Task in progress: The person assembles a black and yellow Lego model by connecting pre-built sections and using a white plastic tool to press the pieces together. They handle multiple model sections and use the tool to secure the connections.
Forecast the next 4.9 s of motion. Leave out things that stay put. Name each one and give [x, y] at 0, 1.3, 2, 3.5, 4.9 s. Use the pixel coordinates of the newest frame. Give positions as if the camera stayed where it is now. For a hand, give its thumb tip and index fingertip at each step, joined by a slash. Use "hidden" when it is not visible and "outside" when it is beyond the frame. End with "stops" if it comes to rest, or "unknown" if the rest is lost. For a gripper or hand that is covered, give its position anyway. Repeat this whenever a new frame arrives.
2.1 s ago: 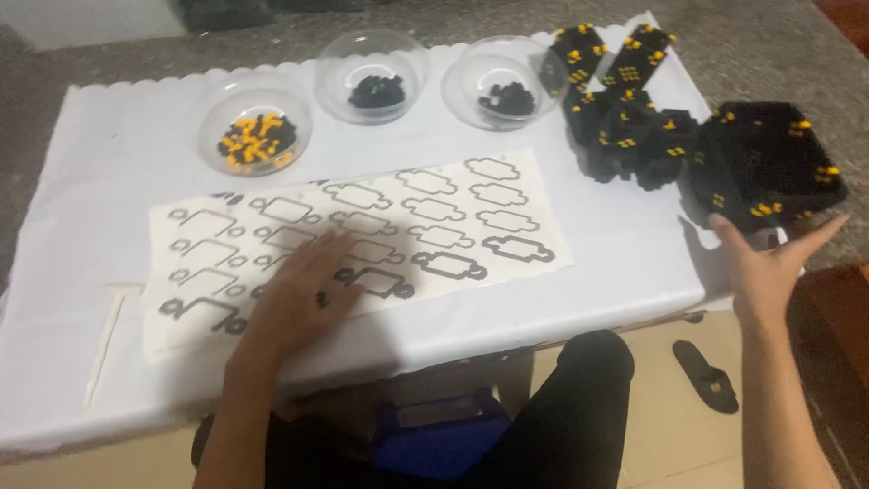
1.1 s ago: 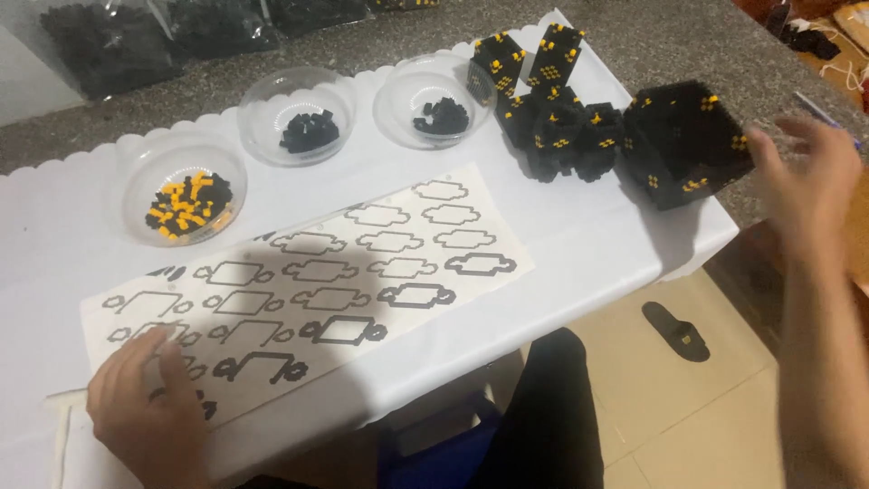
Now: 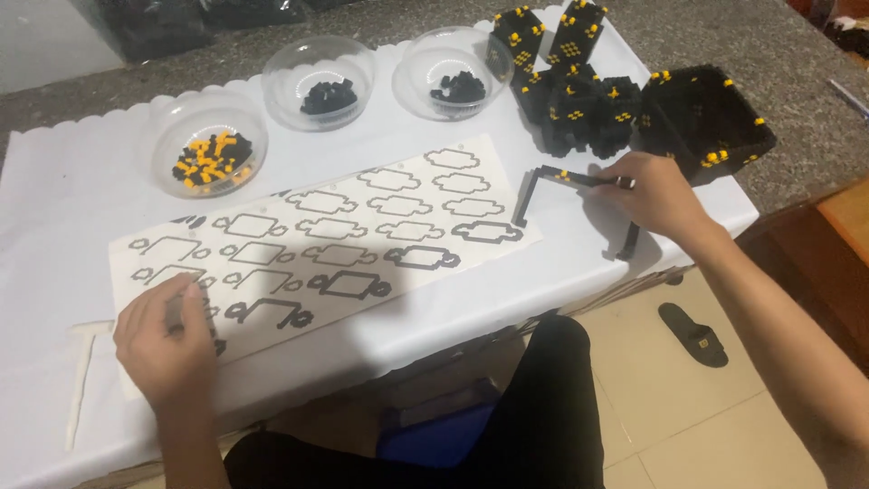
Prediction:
left hand: [188, 294]/[195, 281] [187, 293]/[194, 281] [400, 272]/[394, 227] [150, 239]/[147, 235] [137, 225]/[141, 219]
right hand: [597, 190]/[592, 175] [593, 169]/[581, 162] [636, 197]/[635, 174] [412, 200]/[415, 181] [298, 223]/[296, 186]

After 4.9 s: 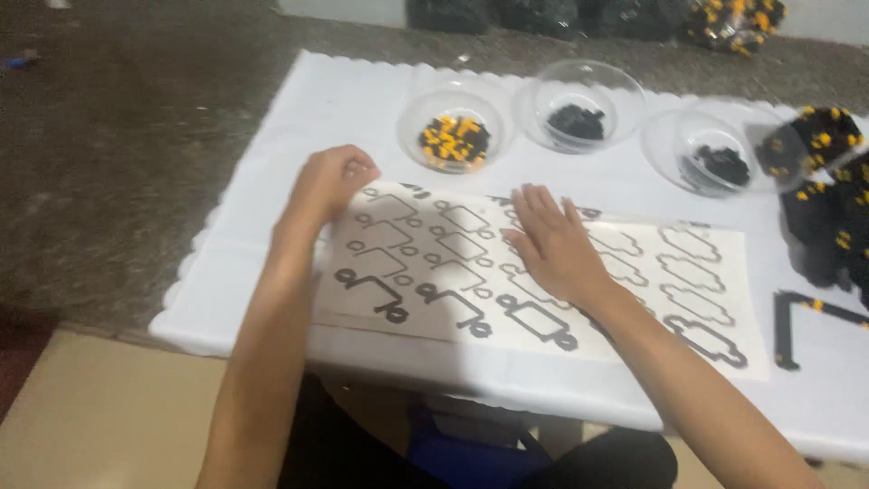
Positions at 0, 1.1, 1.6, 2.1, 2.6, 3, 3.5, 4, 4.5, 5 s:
large black and yellow brick box section: [858, 251] [858, 251] [858, 251] [858, 251] [858, 251] [858, 251] [858, 251] outside outside [846, 281]
U-shaped black and yellow brick frame: [835, 308] [835, 308] [835, 308] [835, 308] [835, 308] [835, 308] [835, 308] [835, 308] outside [580, 279]
left hand: [371, 172]/[373, 167] [366, 171]/[366, 171] [361, 168]/[361, 170] [362, 169]/[360, 166] [361, 170]/[360, 164] [356, 168]/[357, 157] [439, 159]/[437, 159] [798, 306]/[768, 287] [766, 288]/[785, 307] [503, 251]/[509, 248]
right hand: [507, 233]/[515, 195] [588, 189]/[622, 175] [570, 196]/[615, 173] [572, 195]/[615, 175] [570, 197]/[609, 177] [581, 189]/[609, 175] outside outside outside [797, 335]/outside

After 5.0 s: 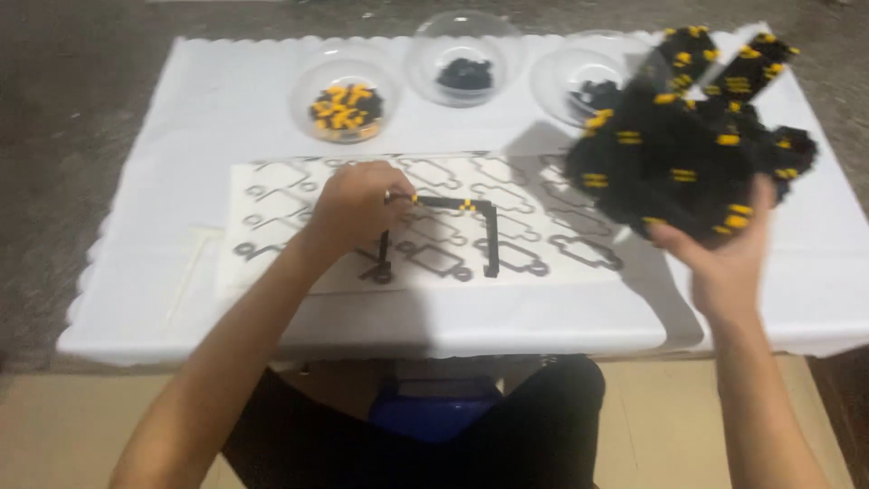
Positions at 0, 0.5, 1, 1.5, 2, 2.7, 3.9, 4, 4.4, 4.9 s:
large black and yellow brick box section: [668, 166] [566, 157] [564, 169] [539, 187] [546, 193] [531, 189] [534, 190] [532, 188] stops
U-shaped black and yellow brick frame: [440, 201] [298, 193] [315, 203] stops
U-shaped black and yellow brick frame: hidden [432, 212] [449, 215] [545, 136] [547, 142] [546, 143] [540, 141] stops
small white plastic hammer: [190, 274] [190, 274] [190, 274] [190, 274] [190, 274] [190, 274] [190, 274] [190, 274] [177, 253] [158, 223]
left hand: [403, 200]/[407, 196] [272, 198]/[274, 185] [421, 211]/[417, 201] [521, 128]/[523, 131] [521, 136]/[523, 139] [517, 137]/[518, 138] [478, 147]/[476, 118] [477, 147]/[475, 115] [222, 241]/[207, 202] [139, 295]/[151, 264]
right hand: [655, 227]/[734, 170] [567, 214]/[618, 146] [560, 225]/[614, 141] [545, 241]/[581, 151] [573, 226]/[618, 140] [563, 228]/[581, 168] [581, 215]/[570, 163] [580, 217]/[570, 163] [545, 227]/[575, 162] [542, 232]/[569, 164]

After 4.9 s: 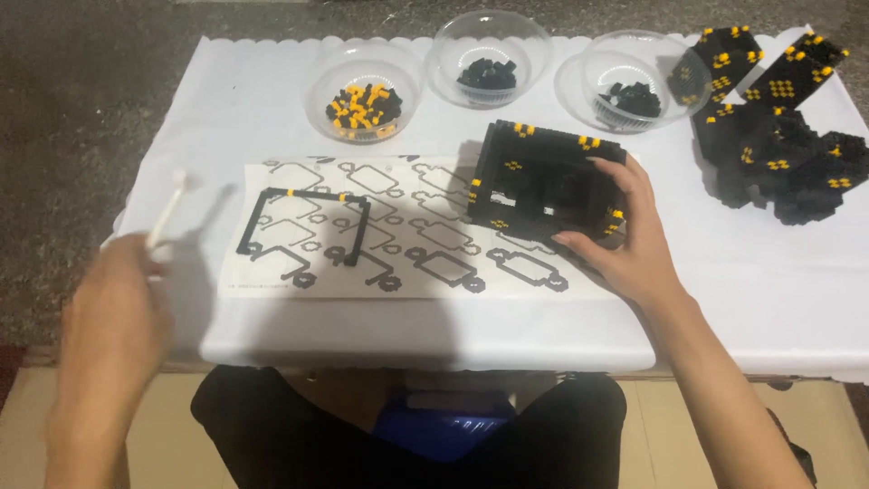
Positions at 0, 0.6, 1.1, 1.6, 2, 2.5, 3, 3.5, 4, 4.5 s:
small white plastic hammer: [166, 217] [450, 174] [453, 190] [457, 167] [464, 171] [469, 127] [476, 114] [493, 115] [535, 112] [557, 108]
left hand: [142, 290]/[156, 259] [358, 251]/[434, 179] [402, 240]/[423, 206] [398, 197]/[415, 201] [407, 190]/[436, 187] [408, 159]/[436, 135] [418, 142]/[438, 116] [433, 140]/[452, 124] [464, 128]/[484, 122] [492, 125]/[510, 112]
right hand: [562, 237]/[594, 165] [560, 234]/[594, 161] [558, 232]/[601, 157] [556, 233]/[599, 158] [558, 232]/[599, 156] [561, 233]/[603, 157] [558, 232]/[598, 156] [557, 230]/[606, 148] [557, 231]/[635, 137] [555, 233]/[633, 137]

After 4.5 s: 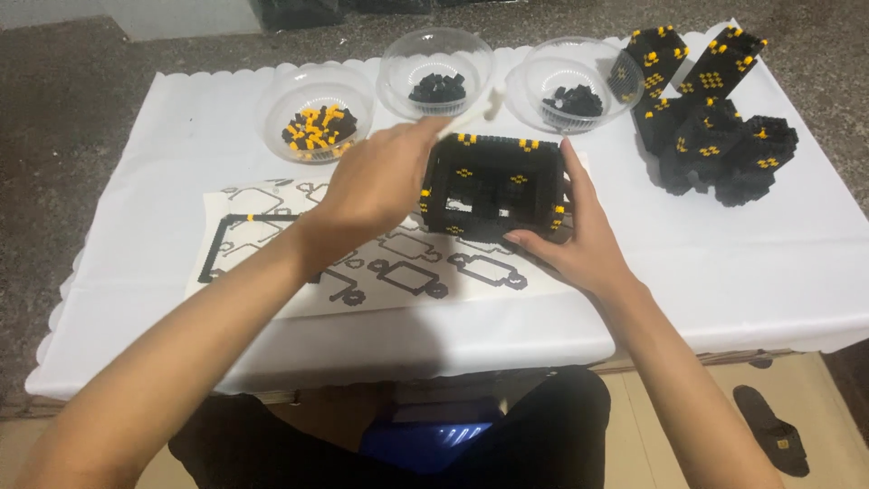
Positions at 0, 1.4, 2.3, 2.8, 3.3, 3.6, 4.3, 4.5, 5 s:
small white plastic hammer: [464, 118] [482, 135] [519, 144] [545, 140] [552, 147] [542, 175] [541, 184] [543, 198] [550, 193]
left hand: [425, 137]/[446, 123] [436, 186]/[460, 147] [458, 176]/[496, 155] [473, 163]/[518, 134] [477, 174]/[525, 142] [486, 193]/[517, 173] [465, 215]/[509, 178] [458, 226]/[506, 192] [460, 238]/[513, 191]

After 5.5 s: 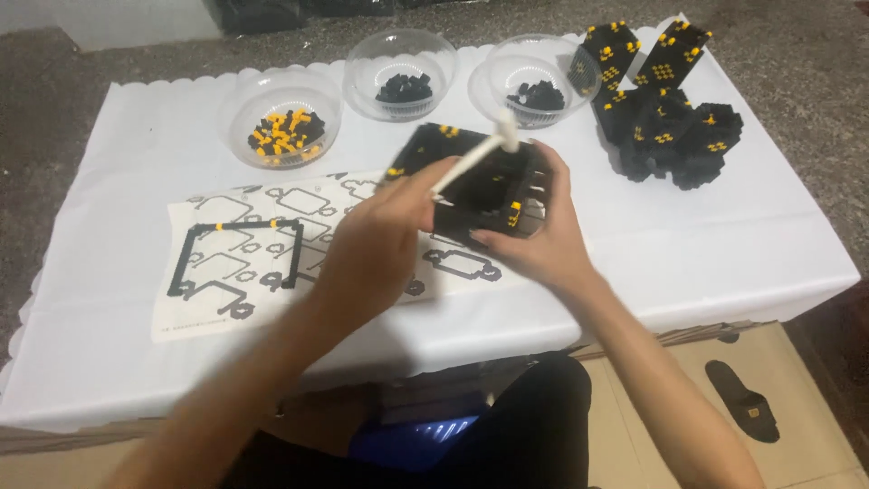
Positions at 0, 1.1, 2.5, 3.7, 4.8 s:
large black and yellow brick box section: [464, 181] [514, 191] [439, 192] [432, 201] [448, 174]
U-shaped black and yellow brick frame: [472, 137] [557, 174] [439, 176] [448, 204] hidden
small white plastic hammer: [470, 160] [479, 241] [426, 170] [424, 192] [122, 266]
left hand: [423, 200]/[446, 158] [423, 305]/[454, 243] [379, 200]/[414, 173] [374, 233]/[412, 184] [400, 245]/[383, 189]
right hand: [471, 242]/[535, 145] [463, 259]/[549, 206] [416, 210]/[512, 165] [408, 225]/[521, 192] [496, 139]/[465, 154]

